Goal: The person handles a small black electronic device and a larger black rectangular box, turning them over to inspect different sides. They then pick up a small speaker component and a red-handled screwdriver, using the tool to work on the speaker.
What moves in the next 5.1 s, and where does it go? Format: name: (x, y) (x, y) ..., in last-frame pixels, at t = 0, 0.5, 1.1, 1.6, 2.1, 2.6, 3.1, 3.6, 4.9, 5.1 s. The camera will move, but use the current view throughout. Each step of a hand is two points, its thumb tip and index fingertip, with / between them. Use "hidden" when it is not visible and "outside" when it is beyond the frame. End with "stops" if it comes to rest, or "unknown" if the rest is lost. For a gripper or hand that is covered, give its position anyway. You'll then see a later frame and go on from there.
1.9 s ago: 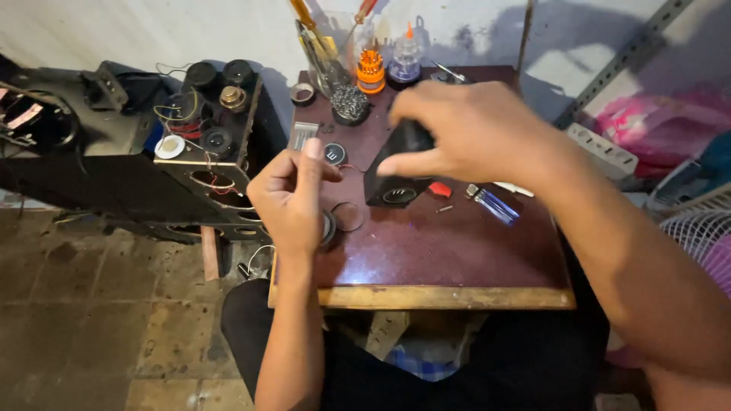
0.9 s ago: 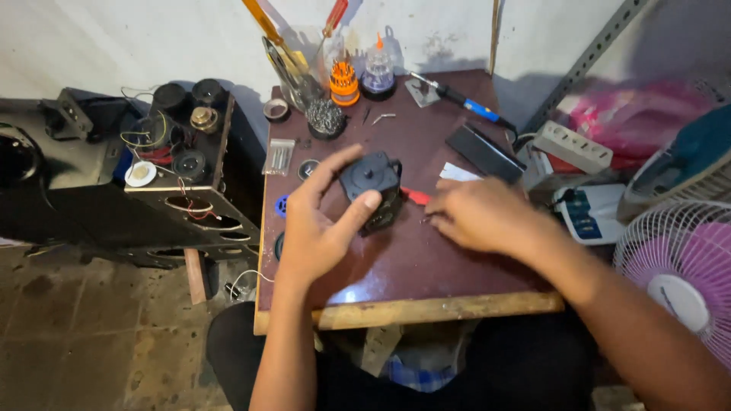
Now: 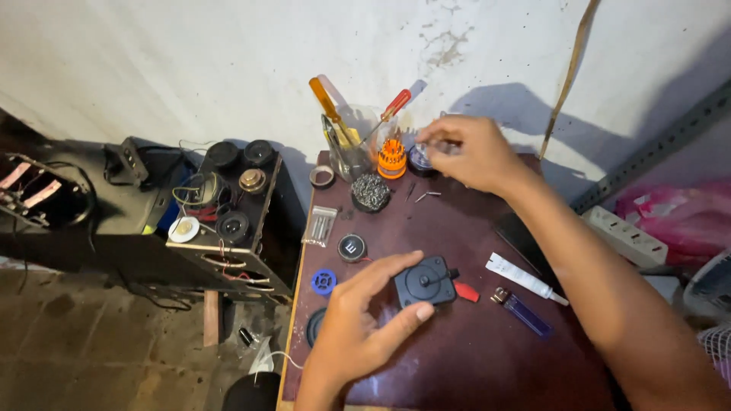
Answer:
small red-handled screwdriver: (465, 291) (465, 291) (465, 291) (465, 291) (465, 291) (465, 291) (465, 291) (465, 291) (458, 249) (465, 247)
right hand: (430, 152)/(418, 143) (408, 140)/(405, 149) (420, 140)/(403, 151) (418, 143)/(412, 149) (415, 146)/(404, 149) (435, 196)/(440, 198) (441, 198)/(439, 201) (436, 187)/(428, 193) (466, 233)/(456, 224) (472, 234)/(462, 221)

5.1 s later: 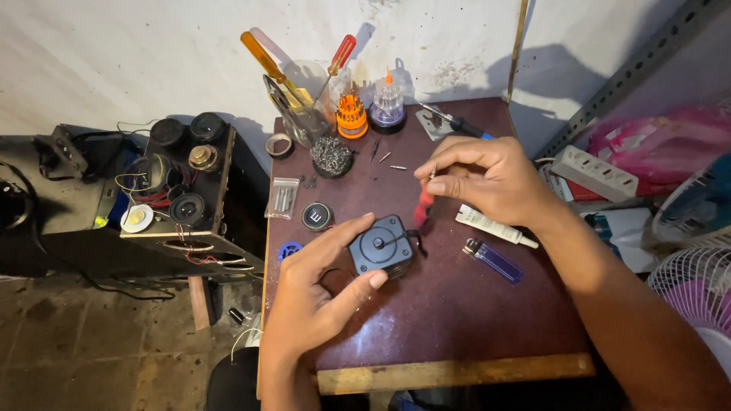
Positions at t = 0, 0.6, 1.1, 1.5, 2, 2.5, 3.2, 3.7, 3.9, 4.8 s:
black boxy speaker body: (383, 248) (381, 252) (381, 256) (382, 254) (383, 253) (383, 250) (358, 258) (348, 246) (358, 252) (379, 271)
small red-handled screwdriver: (425, 203) (420, 222) stops
small metal screwdriver bit: (385, 156) (385, 156) (368, 128) (352, 101) (340, 103) hidden hidden hidden hidden hidden
left hand: (384, 274)/(371, 220) (381, 279)/(373, 226) (381, 279)/(370, 227) (378, 279)/(368, 227) (376, 281)/(366, 227) (377, 276)/(367, 222) (357, 278)/(355, 224) (347, 253)/(342, 191) (368, 261)/(354, 197) (382, 311)/(358, 221)
right hand: (428, 188)/(418, 176) (395, 188)/(428, 191) (392, 154)/(394, 154) (354, 104)/(354, 105) (348, 101)/(343, 103) (348, 102)/(348, 113) (482, 215)/(478, 225) (598, 274)/(604, 267) (581, 291)/(606, 278) (717, 259)/(660, 244)

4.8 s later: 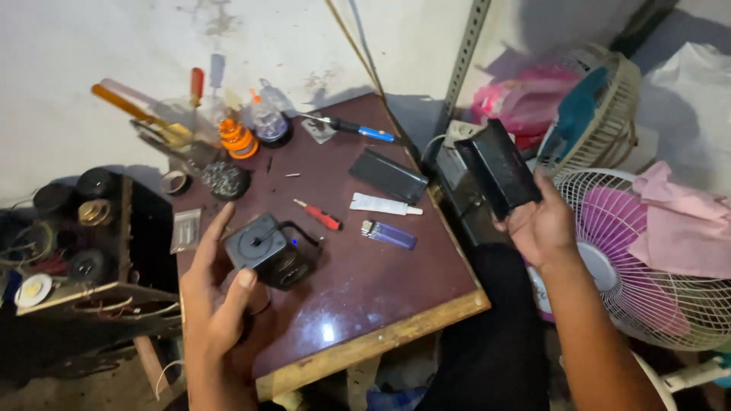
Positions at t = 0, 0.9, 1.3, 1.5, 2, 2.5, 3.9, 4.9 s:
black boxy speaker body: (270, 251) (263, 243) (263, 243) (263, 243) (259, 241) (235, 241) (294, 301) (331, 284)
black cover with white printed label: (388, 176) (388, 176) (388, 176) (388, 176) (368, 163) (362, 174) stops
black cover with button symbols: (498, 169) (392, 298) (271, 230) stops
left hand: (248, 271)/(227, 209) (329, 310)/(342, 281) (277, 320)/(277, 310) (271, 298)/(218, 283) (298, 251)/(219, 213) (285, 247)/(210, 208) (344, 313)/(270, 249) (318, 329)/(281, 258)
right hand: (538, 168)/(504, 169) (412, 303)/(393, 262) (405, 265)/(395, 226) (392, 185)/(400, 160) (368, 184)/(382, 152) (362, 219)/(358, 180) (273, 198)/(268, 180) (381, 293)/(366, 241)

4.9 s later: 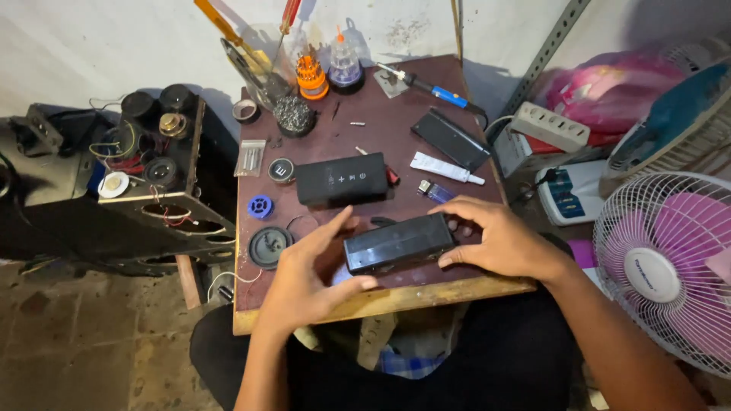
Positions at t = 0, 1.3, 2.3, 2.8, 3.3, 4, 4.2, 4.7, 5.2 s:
black boxy speaker body: (399, 243) (370, 271) (370, 271) (370, 271) (374, 273) (374, 273) (375, 271) (376, 250) (376, 256)
black cover with white printed label: (451, 139) (417, 160) (396, 226) (395, 236) (395, 242) (396, 242) (398, 240) (439, 161) (448, 176)
left hand: (372, 285)/(351, 208) (369, 196)/(321, 143) (333, 232)/(337, 222) (353, 278)/(321, 212) (357, 282)/(324, 214) (356, 281)/(330, 213) (358, 281)/(331, 213) (365, 280)/(348, 232) (365, 293)/(348, 243)
right hand: (438, 266)/(432, 210) (438, 144)/(437, 138) (443, 246)/(417, 192) (436, 254)/(415, 203) (435, 260)/(408, 213) (438, 263)/(412, 212) (431, 266)/(410, 214) (463, 196)/(464, 142) (468, 210)/(467, 157)

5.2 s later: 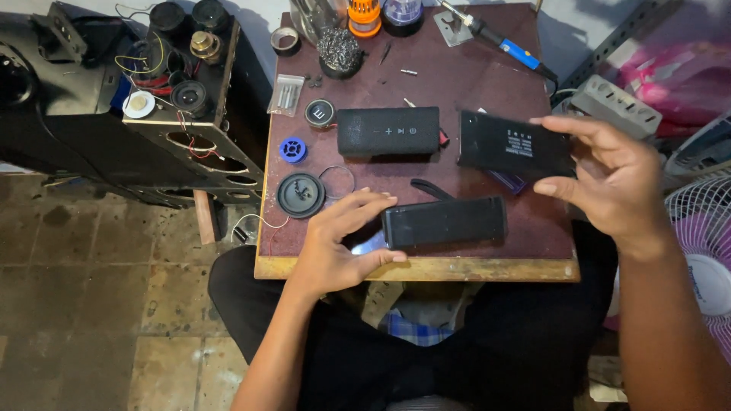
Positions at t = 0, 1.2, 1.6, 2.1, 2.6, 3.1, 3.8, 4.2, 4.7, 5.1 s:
black boxy speaker body: (443, 223) (445, 240) (443, 238) (445, 238) (445, 237) (445, 235) (447, 233) stops
black cover with white printed label: (516, 144) (447, 222) (443, 213) (445, 212) (443, 212) (443, 210) (444, 209) (452, 199) (462, 177) (484, 173)
left hand: (404, 259)/(393, 203) (405, 262)/(393, 201) (402, 254)/(391, 190) (403, 249)/(392, 188) (402, 249)/(386, 180) (400, 243)/(393, 187) (402, 244)/(395, 196) (402, 223)/(393, 194) (404, 184)/(401, 158) (402, 177)/(408, 174)
right hand: (534, 186)/(547, 124) (478, 254)/(472, 195) (478, 244)/(464, 183) (480, 242)/(470, 183) (477, 243)/(465, 183) (477, 240)/(464, 180) (490, 239)/(477, 175) (510, 208)/(492, 168) (528, 143)/(519, 180) (535, 245)/(511, 152)

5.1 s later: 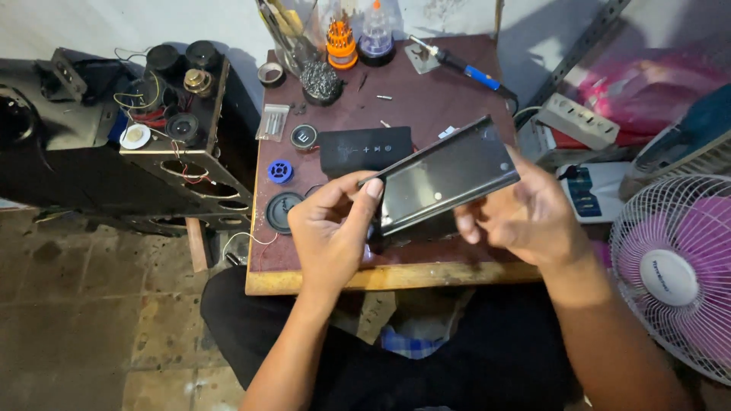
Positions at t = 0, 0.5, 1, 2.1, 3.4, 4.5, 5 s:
black boxy speaker body: (417, 232) (417, 232) (417, 232) (394, 230) (400, 238) (418, 225) (408, 175)
black cover with white printed label: (443, 176) (480, 196) (447, 202) (416, 215) (409, 219) (418, 213) (408, 169)
left hand: (373, 184)/(380, 182) (395, 200)/(408, 188) (344, 222)/(346, 178) (378, 250)/(365, 198) (378, 256)/(363, 192) (377, 239)/(366, 191) (411, 202)/(419, 180)
right hand: (489, 235)/(465, 157) (496, 241)/(461, 157) (438, 235)/(423, 171) (413, 242)/(395, 184) (411, 251)/(396, 191) (462, 245)/(451, 187) (417, 252)/(469, 190)

